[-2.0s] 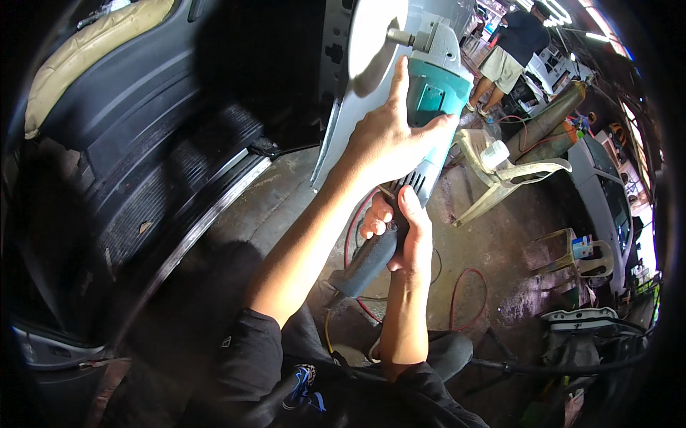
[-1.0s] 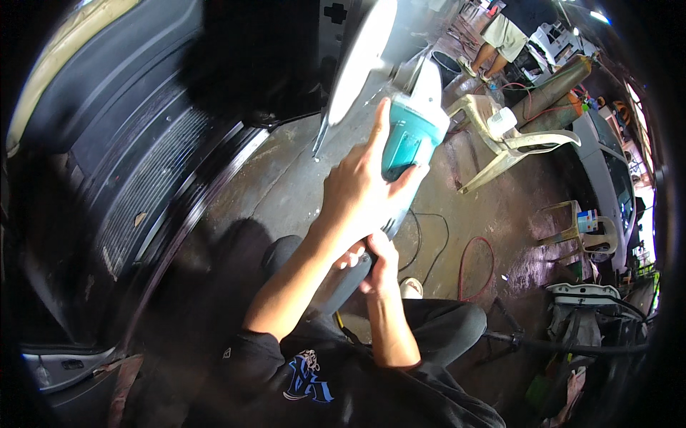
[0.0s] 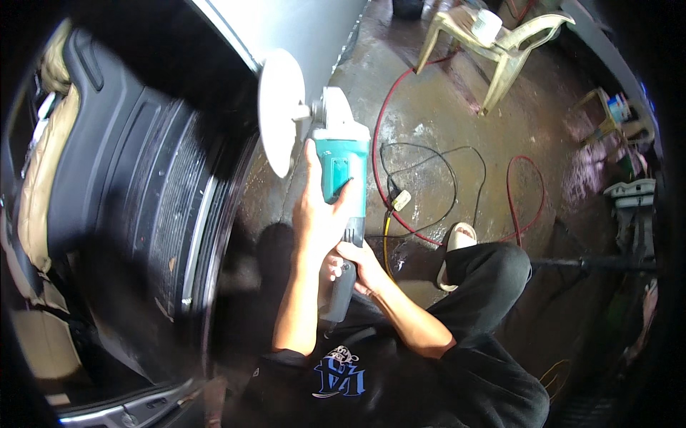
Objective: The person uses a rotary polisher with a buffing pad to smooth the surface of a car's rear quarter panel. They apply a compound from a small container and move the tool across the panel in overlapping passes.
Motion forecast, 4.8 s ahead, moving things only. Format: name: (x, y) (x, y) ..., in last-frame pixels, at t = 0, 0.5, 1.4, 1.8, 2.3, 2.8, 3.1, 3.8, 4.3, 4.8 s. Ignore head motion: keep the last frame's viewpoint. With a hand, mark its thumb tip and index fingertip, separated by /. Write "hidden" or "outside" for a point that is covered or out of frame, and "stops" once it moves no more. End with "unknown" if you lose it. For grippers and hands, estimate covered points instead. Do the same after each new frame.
teal rotary polisher with buffing pad: (342, 169) (331, 62) (269, 91) (332, 173) (301, 154) (348, 141) (326, 86) (328, 151) (183, 31) (316, 187)
left hand: (355, 183)/(307, 142) (339, 67)/(284, 38) (253, 106)/(238, 88) (339, 179)/(306, 146) (326, 161)/(287, 138) (357, 147)/(345, 126) (343, 93)/(313, 72) (348, 159)/(313, 121) (167, 4)/(170, 37) (332, 190)/(293, 158)
right hand: (339, 245)/(333, 241) (331, 153)/(325, 120) (305, 195)/(296, 132) (316, 233)/(313, 226) (309, 236)/(301, 196) (338, 195)/(337, 191) (323, 169)/(317, 140) (315, 229)/(314, 212) (194, 229)/(212, 117) (297, 265)/(294, 250)

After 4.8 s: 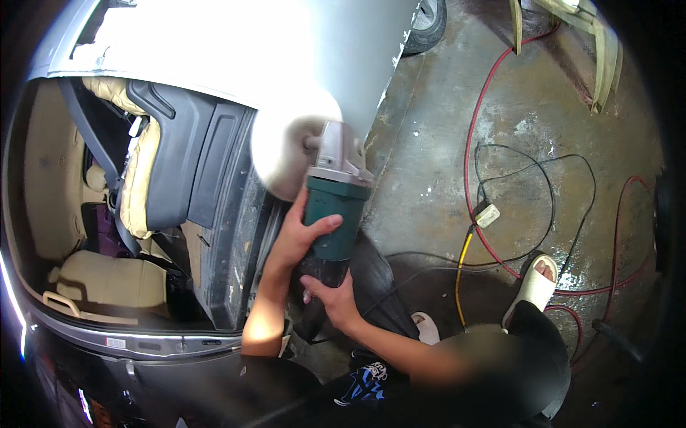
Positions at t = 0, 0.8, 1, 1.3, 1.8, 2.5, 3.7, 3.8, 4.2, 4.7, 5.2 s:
teal rotary polisher with buffing pad: (336, 209) (449, 154) (440, 139) (434, 138) (405, 200) (409, 137) (417, 114) (412, 125) (388, 195) (418, 111) (396, 155)
left hand: (337, 218)/(319, 178) (471, 168)/(430, 124) (467, 153)/(420, 120) (466, 144)/(420, 112) (434, 201)/(399, 174) (429, 147)/(400, 117) (437, 124)/(406, 96) (433, 134)/(402, 105) (416, 194)/(385, 167) (438, 121)/(410, 93) (428, 154)/(396, 124)
right hand: (303, 278)/(312, 263) (437, 220)/(451, 180) (433, 210)/(445, 171) (428, 201)/(429, 170) (396, 260)/(389, 235) (389, 204)/(380, 186) (401, 182)/(393, 168) (397, 194)/(389, 180) (378, 261)/(368, 240) (403, 181)/(390, 163) (383, 224)/(370, 202)

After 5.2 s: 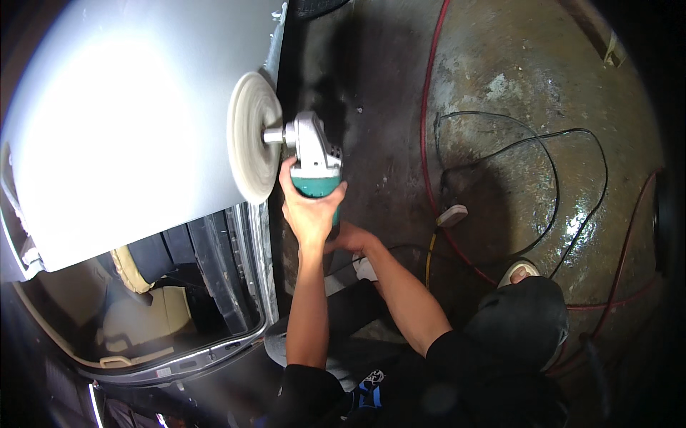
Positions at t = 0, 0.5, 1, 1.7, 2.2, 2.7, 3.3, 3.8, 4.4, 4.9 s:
teal rotary polisher with buffing pad: (316, 179) (322, 128) (314, 213) (329, 101) (319, 231) (322, 82) (309, 223) (318, 125) (315, 205) (329, 118)
left hand: (344, 184)/(293, 159) (352, 140)/(299, 111) (338, 221)/(292, 198) (356, 114)/(300, 91) (342, 237)/(298, 216) (348, 88)/(298, 66) (337, 224)/(290, 203) (348, 135)/(296, 110) (341, 208)/(292, 184) (349, 131)/(297, 107)
right hand: (321, 254)/(312, 223) (323, 216)/(314, 197) (327, 277)/(323, 246) (342, 189)/(339, 165) (339, 280)/(334, 249) (339, 171)/(336, 149) (327, 280)/(319, 247) (319, 211)/(313, 189) (337, 257)/(337, 224) (345, 197)/(347, 169)

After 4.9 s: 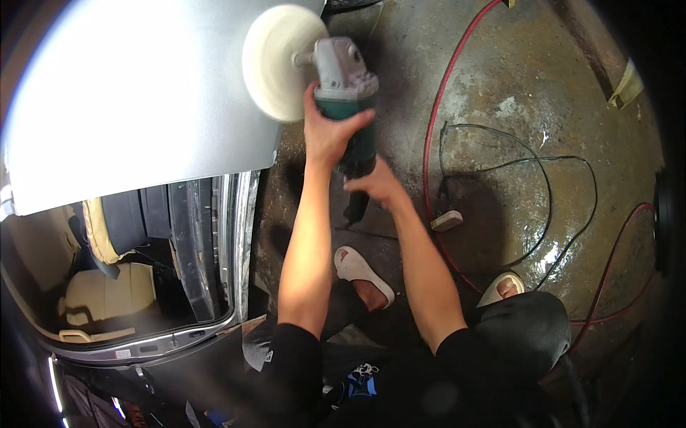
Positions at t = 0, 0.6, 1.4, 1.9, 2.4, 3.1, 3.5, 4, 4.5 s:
teal rotary polisher with buffing pad: (345, 105) (330, 176) (309, 204) (330, 130) (321, 147) (341, 96) (322, 148) (324, 179) (350, 105)
left hand: (368, 118)/(316, 88) (354, 186)/(305, 156) (338, 215)/(296, 182) (361, 142)/(311, 108) (353, 157)/(306, 124) (371, 111)/(322, 74) (353, 157)/(305, 123) (348, 187)/(299, 153) (373, 116)/(320, 85)
right hand: (344, 187)/(349, 160) (346, 235)/(355, 198) (328, 259)/(332, 225) (319, 211)/(314, 187) (317, 226)/(312, 201) (330, 188)/(322, 164) (327, 226)/(324, 195) (336, 240)/(339, 205) (347, 192)/(351, 167)

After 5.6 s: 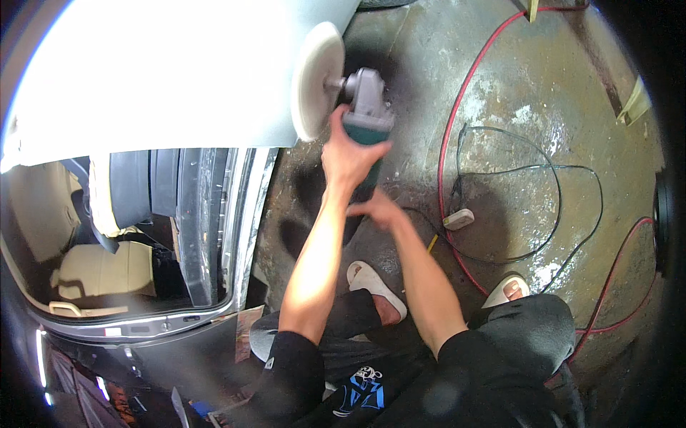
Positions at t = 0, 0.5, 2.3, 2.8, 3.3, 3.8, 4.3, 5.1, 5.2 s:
teal rotary polisher with buffing pad: (367, 128) (327, 199) (327, 221) (382, 66) (329, 202) (367, 97) (335, 166) (469, 36) (511, 58)
left hand: (383, 148)/(342, 110) (350, 210)/(317, 177) (350, 229)/(312, 202) (408, 80)/(357, 46) (355, 213)/(313, 183) (390, 114)/(352, 73) (361, 176)/(318, 139) (489, 59)/(436, 9) (530, 92)/(482, 22)
right hand: (345, 213)/(344, 195) (306, 272)/(308, 240) (329, 270)/(328, 242) (371, 156)/(371, 137) (330, 263)/(327, 237) (341, 182)/(337, 166) (331, 235)/(330, 206) (442, 135)/(450, 108) (464, 153)/(472, 123)

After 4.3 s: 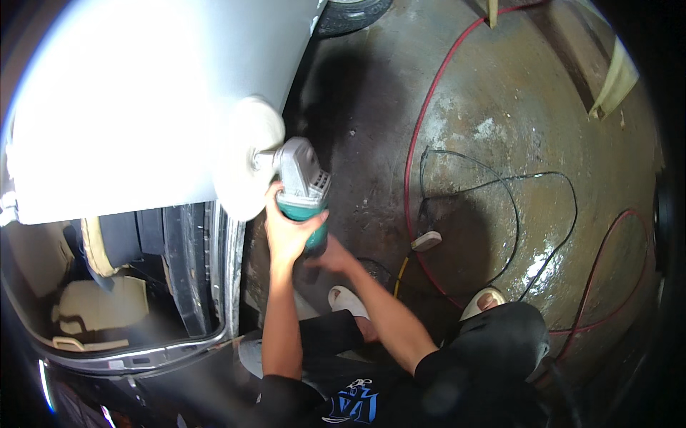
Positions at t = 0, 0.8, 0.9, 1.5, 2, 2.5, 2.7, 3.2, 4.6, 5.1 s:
teal rotary polisher with buffing pad: (302, 203) (418, 65) (460, 84) (568, 160) (496, 125) (472, 90) (449, 100) (358, 142) (333, 160) (370, 64)
left hand: (323, 214)/(281, 183) (433, 92)/(379, 43) (474, 125)/(421, 56) (581, 246)/(501, 94) (490, 166)/(441, 80) (460, 110)/(410, 44) (445, 106)/(401, 58) (379, 129)/(329, 106) (367, 134)/(314, 114) (385, 59)/(348, 35)
right hand: (305, 265)/(303, 238) (399, 167)/(407, 136) (421, 183)/(430, 150) (515, 214)/(533, 174) (468, 227)/(488, 196) (427, 175)/(446, 147) (417, 174)/(435, 147) (350, 205)/(350, 174) (334, 236)/(325, 205) (344, 159)/(329, 156)

